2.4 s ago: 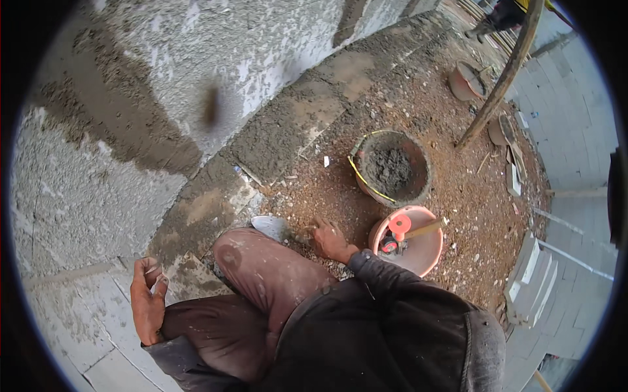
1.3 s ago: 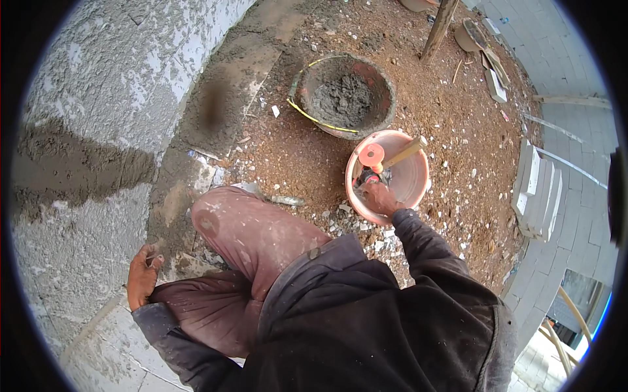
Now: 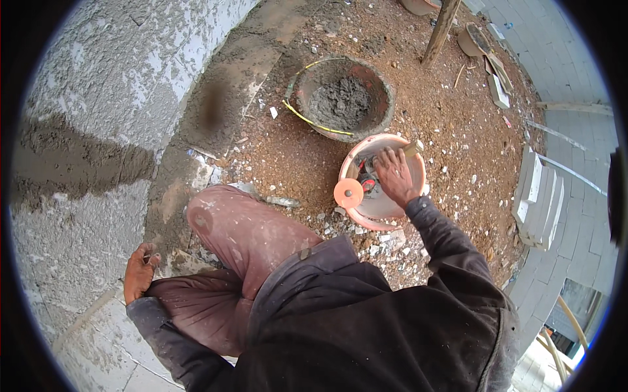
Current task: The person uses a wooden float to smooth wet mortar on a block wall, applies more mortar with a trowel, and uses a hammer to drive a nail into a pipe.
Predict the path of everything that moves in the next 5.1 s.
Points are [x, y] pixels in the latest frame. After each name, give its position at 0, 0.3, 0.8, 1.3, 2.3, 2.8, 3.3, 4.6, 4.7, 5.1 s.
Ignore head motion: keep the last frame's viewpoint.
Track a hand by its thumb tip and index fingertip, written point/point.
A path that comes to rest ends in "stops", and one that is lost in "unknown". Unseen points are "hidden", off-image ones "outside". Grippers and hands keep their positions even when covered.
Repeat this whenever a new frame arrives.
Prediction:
claw hammer with wooden handle: [400, 155] [400, 165] [272, 226] [266, 225] [267, 228] [268, 228] [273, 222] [298, 213] [295, 213] [305, 201]
bunch of metal nails: hidden hidden hidden hidden hidden hidden [388, 180] [381, 183] [381, 183] [345, 166]
left hand: [156, 260]/[153, 248] [156, 255]/[154, 244] [305, 219]/[311, 190] [282, 215]/[282, 197] [274, 212]/[280, 206] [277, 216]/[281, 206] [285, 210]/[292, 188] [313, 203]/[319, 186] [308, 201]/[316, 183] [305, 184]/[330, 158]
right hand: [379, 171]/[379, 161] [407, 174]/[408, 171] [328, 223]/[314, 205] [380, 184]/[380, 182] [390, 169]/[389, 166] [379, 170]/[370, 159] [395, 181]/[393, 181] [383, 180]/[384, 180] [379, 178]/[383, 178] [343, 189]/[343, 192]

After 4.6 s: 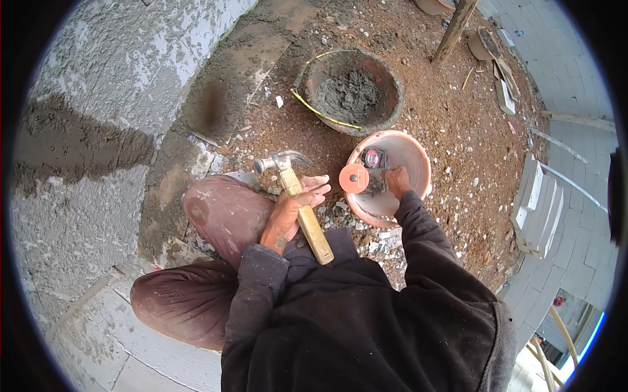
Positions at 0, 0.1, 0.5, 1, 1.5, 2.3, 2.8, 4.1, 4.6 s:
claw hammer with wooden handle: [300, 205] [297, 205] [307, 194] [302, 195] [303, 202] [301, 204] [297, 203] [294, 197] [287, 198]
bunch of metal nails: [384, 179] [384, 179] [352, 159] [311, 173] [315, 178] [318, 185] [317, 192] [313, 184] [299, 181]
left hand: [317, 195]/[323, 179] [311, 193]/[320, 176] [310, 175]/[336, 151] [315, 190]/[336, 161] [315, 195]/[338, 173] [309, 194]/[332, 172] [305, 192]/[336, 173] [298, 182]/[332, 163] [290, 185]/[321, 163]
right hand: [386, 176]/[387, 177] [383, 174]/[386, 174] [349, 183]/[348, 186] [335, 151]/[343, 161] [328, 146]/[319, 163] [316, 176]/[313, 177] [355, 159]/[349, 166] [380, 185]/[382, 185] [338, 184]/[335, 189]

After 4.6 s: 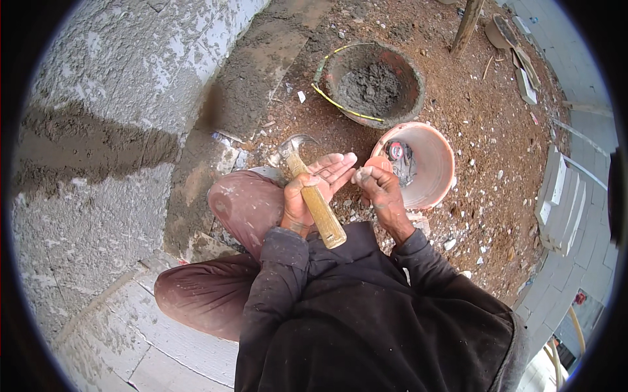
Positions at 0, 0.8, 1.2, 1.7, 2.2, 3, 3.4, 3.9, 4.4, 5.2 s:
claw hammer with wooden handle: [311, 191] [263, 194] [258, 210] [261, 203] [258, 205] [259, 203] stops
bunch of metal nails: [323, 173] hidden hidden [264, 182] stops
left hand: [313, 178]/[344, 156] [280, 185]/[286, 169] [261, 197]/[266, 173] [263, 190]/[272, 164] [253, 189]/[262, 166] [254, 185]/[261, 171] stops
right hand: [361, 177]/[359, 181] [334, 183]/[330, 176] [332, 177]/[331, 172] [406, 186]/[399, 187] [408, 180]/[406, 177] [407, 168]/[409, 169] [417, 167]/[420, 164] [404, 175]/[400, 169] [400, 179]/[399, 176] [418, 182]/[417, 180]

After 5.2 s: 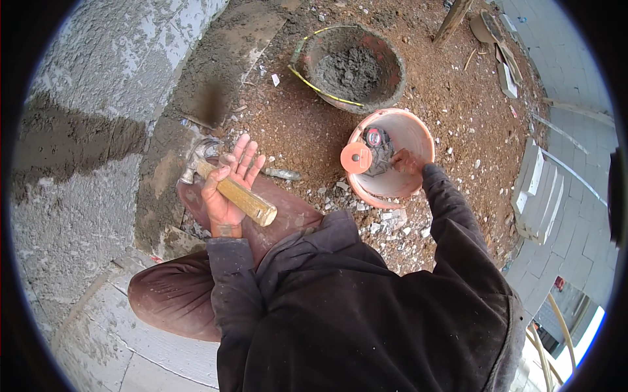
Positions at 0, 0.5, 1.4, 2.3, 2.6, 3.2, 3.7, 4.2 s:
red and black tape measure: [374, 137] [374, 137] [374, 137] [374, 137] [374, 136] [380, 169] hidden hidden
right hand: [395, 170]/[393, 168] [392, 162]/[391, 158] [375, 176]/[375, 178] [397, 153]/[395, 146] [382, 147]/[377, 137] [386, 160]/[387, 155] [367, 155]/[369, 149] [377, 160]/[380, 149]

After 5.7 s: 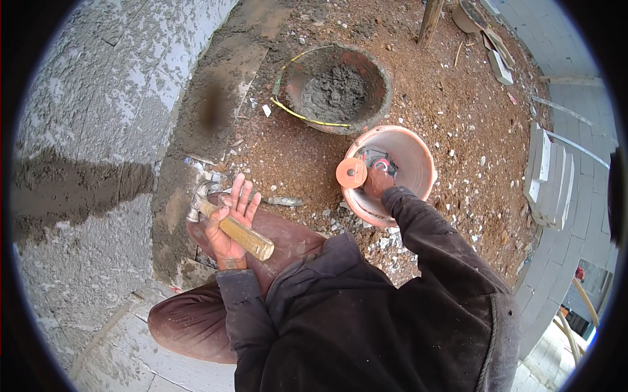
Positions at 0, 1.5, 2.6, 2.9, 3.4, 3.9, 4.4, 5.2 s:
claw hammer with wooden handle: [230, 225] [236, 225] [264, 217] [263, 219] [263, 220] [262, 217] [271, 207] [208, 188]
bunch of metal nails: [233, 204] [239, 204] [268, 197] [267, 199] [269, 200] [267, 199] [277, 190] hidden
single metal nail: hidden hidden hidden hidden [385, 193] [372, 197] hidden hidden
left hand: [224, 209]/[227, 204] [233, 209]/[234, 204] [266, 205]/[278, 172] [264, 207]/[276, 175] [265, 207]/[281, 175] [265, 203]/[282, 171] [270, 196]/[286, 164] [179, 217]/[227, 181]
right hand: [367, 182]/[366, 175] [366, 170]/[366, 167] [391, 176]/[388, 168] [382, 189]/[377, 186] [396, 158]/[369, 185] [372, 184]/[361, 186] [303, 186]/[295, 176] [239, 234]/[224, 210]

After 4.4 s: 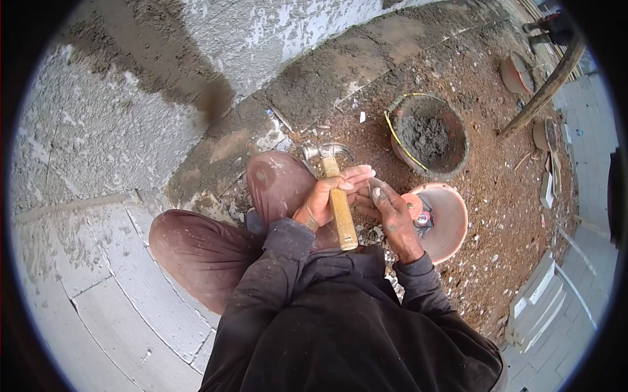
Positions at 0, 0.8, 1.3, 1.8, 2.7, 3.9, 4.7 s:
claw hammer with wooden handle: [338, 195] [329, 146] [262, 135] [185, 85] [207, 154] [174, 177] [156, 184]
single metal nail: hidden hidden hidden [183, 175] [163, 171] [152, 179] [147, 180]
left hand: [345, 185]/[367, 168] [269, 152]/[330, 152] [244, 162]/[281, 147] [175, 184]/[194, 183] [155, 173]/[157, 171] [145, 180]/[148, 178] [141, 181]/[144, 179]
right hand: [377, 194]/[371, 183] [327, 198]/[323, 172] [275, 180]/[264, 169] [183, 156]/[185, 139] [221, 156]/[209, 144] [181, 171]/[172, 168] [159, 176]/[153, 173]

